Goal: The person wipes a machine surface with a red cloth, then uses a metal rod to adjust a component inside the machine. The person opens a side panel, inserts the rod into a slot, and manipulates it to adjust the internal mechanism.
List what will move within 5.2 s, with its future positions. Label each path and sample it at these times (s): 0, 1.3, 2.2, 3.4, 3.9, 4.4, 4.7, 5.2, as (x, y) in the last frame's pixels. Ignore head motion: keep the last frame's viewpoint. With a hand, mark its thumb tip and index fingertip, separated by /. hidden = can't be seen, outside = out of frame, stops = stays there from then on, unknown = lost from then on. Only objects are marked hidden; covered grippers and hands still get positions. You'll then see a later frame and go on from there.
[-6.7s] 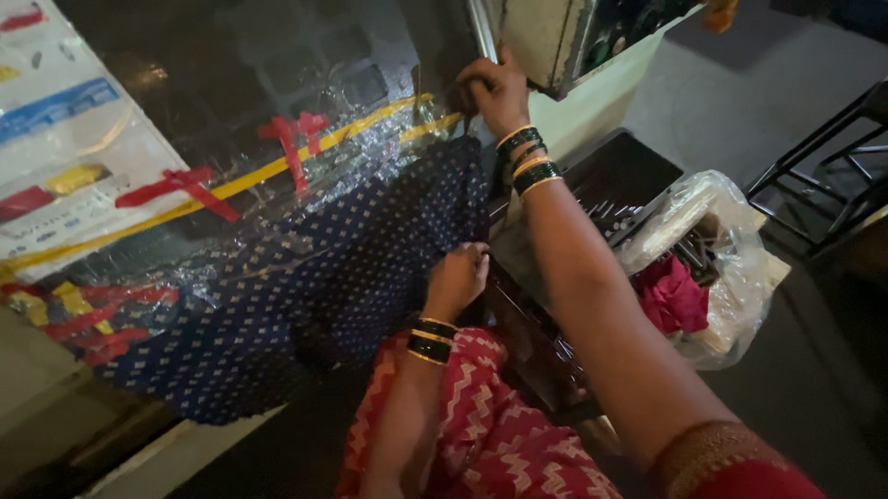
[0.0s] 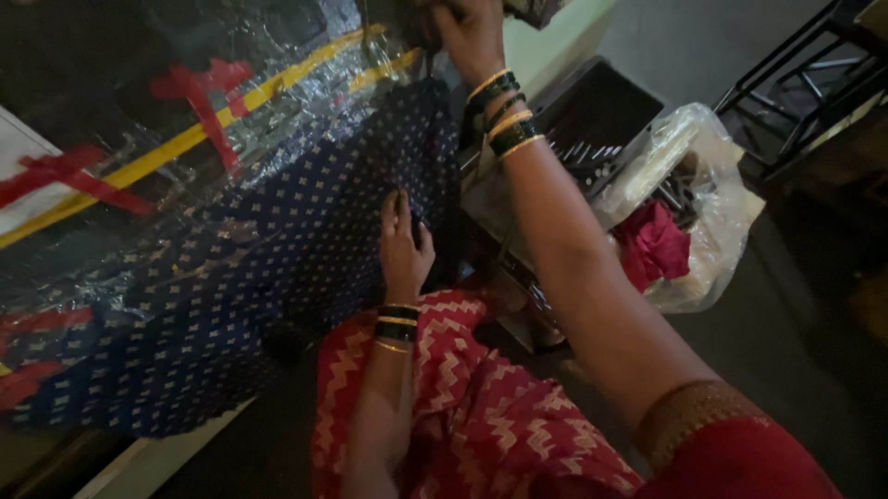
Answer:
left hand: (420, 223)/(403, 189) (408, 243)/(398, 209) (407, 238)/(394, 204) (413, 228)/(405, 197) (418, 234)/(412, 204) (434, 245)/(433, 220) (444, 245)/(448, 226) (460, 258)/(463, 244)
right hand: outside (427, 35)/(416, 24) (431, 27)/(418, 16) (434, 9)/outside (432, 9)/(420, 0) (459, 74)/(460, 66) (527, 163)/(525, 141) (507, 289)/(506, 262)

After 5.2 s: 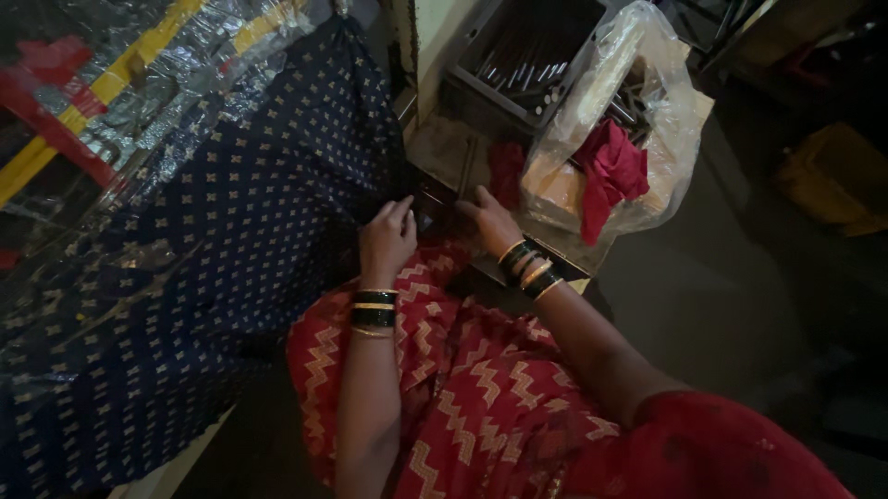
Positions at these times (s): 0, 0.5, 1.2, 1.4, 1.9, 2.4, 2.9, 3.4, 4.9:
thin metal rod: (466, 168) (467, 162) (458, 210) (456, 213) (424, 197) (426, 216) (431, 218) (427, 231) (460, 167)
left hand: (411, 212)/(411, 195) (414, 216)/(412, 203) (443, 226)/(443, 199) (434, 220)/(435, 196) (399, 207)/(384, 179) (419, 218)/(420, 202) (429, 225)/(431, 208) (419, 219)/(425, 218) (445, 235)/(442, 203)
right hand: (465, 232)/(459, 204) (463, 202)/(452, 194) (456, 216)/(460, 199) (452, 219)/(453, 200) (479, 190)/(476, 183) (451, 220)/(435, 214) (436, 232)/(424, 223) (436, 241)/(427, 231) (474, 193)/(473, 180)

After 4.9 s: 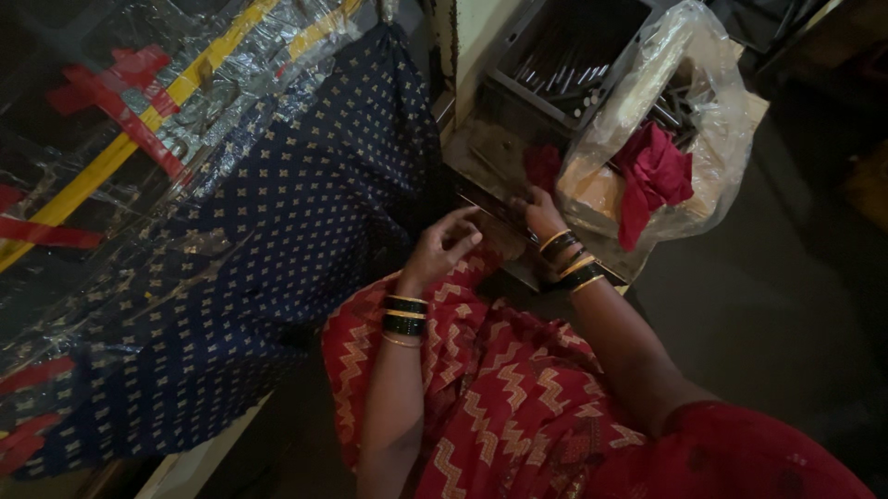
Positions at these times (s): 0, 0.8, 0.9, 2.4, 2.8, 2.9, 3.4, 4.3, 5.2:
thin metal rod: (497, 172) (491, 154) stops
left hand: (479, 238)/(477, 206) (481, 243)/(476, 212) (475, 237)/(470, 211) (437, 216)/(440, 210) (438, 219)/(439, 211) (435, 217)/(436, 208) (329, 120)/(307, 80) (335, 134)/(302, 83) (339, 135)/(308, 81)
right hand: (510, 198)/(509, 185) (499, 213)/(499, 194) (494, 209)/(496, 197) unknown

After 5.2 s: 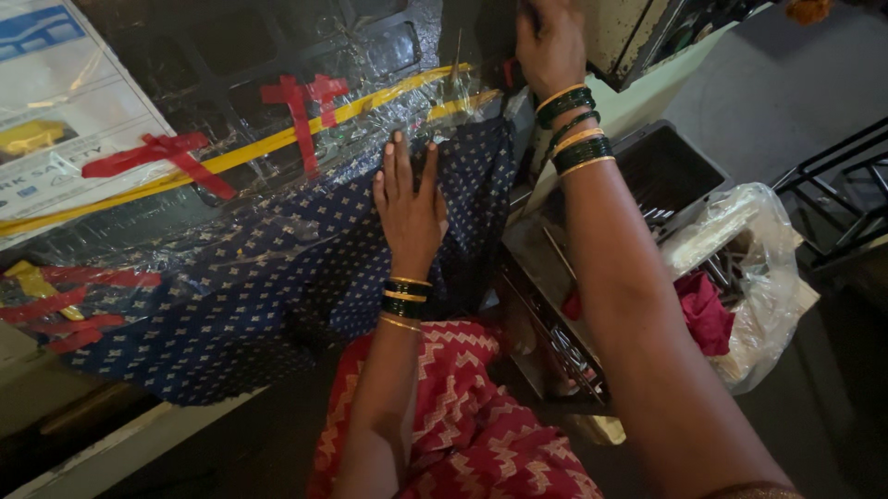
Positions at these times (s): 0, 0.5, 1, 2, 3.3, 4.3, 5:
left hand: (435, 191)/(431, 143) (427, 178)/(410, 137) (420, 166)/(398, 122) (421, 172)/(400, 132) (424, 177)/(406, 135) (424, 177)/(410, 144) (424, 173)/(412, 146)
right hand: (524, 10)/outside (522, 13)/(529, 3) (523, 13)/outside (517, 14)/(525, 5) (520, 14)/(530, 3) (519, 12)/(528, 18) (521, 8)/(538, 24)

